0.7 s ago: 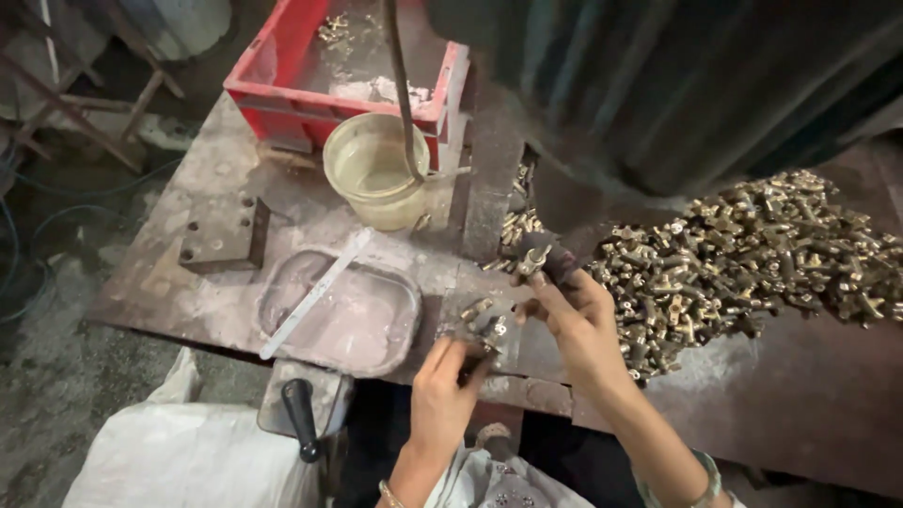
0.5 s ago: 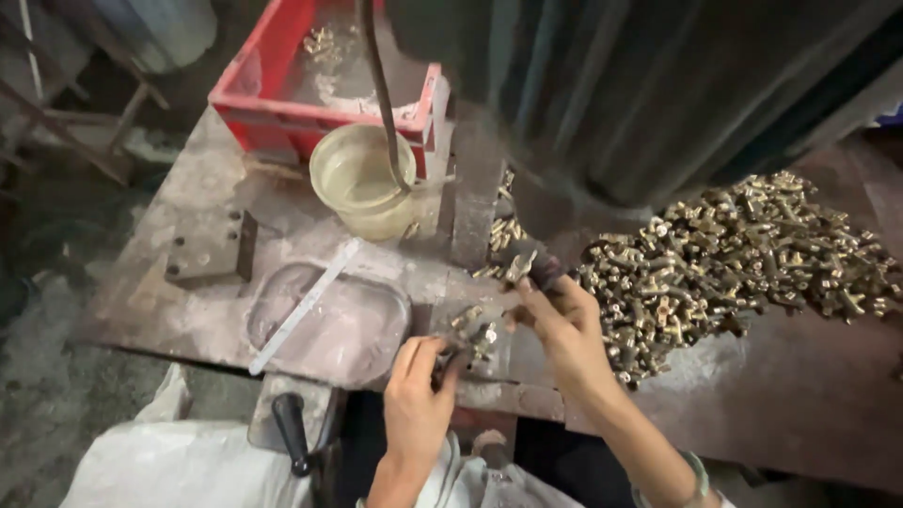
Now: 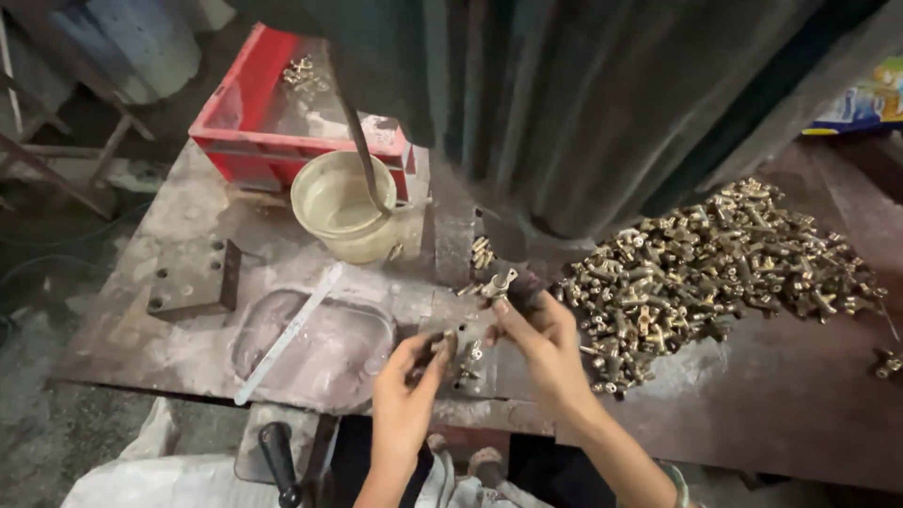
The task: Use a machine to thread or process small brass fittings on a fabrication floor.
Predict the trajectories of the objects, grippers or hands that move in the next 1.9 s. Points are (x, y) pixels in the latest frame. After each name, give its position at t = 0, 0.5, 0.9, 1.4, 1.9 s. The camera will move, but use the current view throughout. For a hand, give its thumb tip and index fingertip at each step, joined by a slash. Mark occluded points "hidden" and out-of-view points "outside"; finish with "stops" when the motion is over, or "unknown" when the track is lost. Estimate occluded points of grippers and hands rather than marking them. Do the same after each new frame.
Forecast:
small brass fitting: (499, 284) (502, 294) (501, 297) (498, 302) (496, 307)
small brass fitting: (442, 347) (444, 368) hidden hidden hidden
left hand: (446, 359)/(441, 340) (445, 374)/(429, 346) (459, 349)/(477, 315) (402, 406)/(404, 387) (493, 337)/(485, 305)
right hand: (503, 306)/(496, 302) (507, 307)/(493, 299) (496, 344)/(487, 327) (506, 425)/(504, 400) (502, 334)/(492, 318)

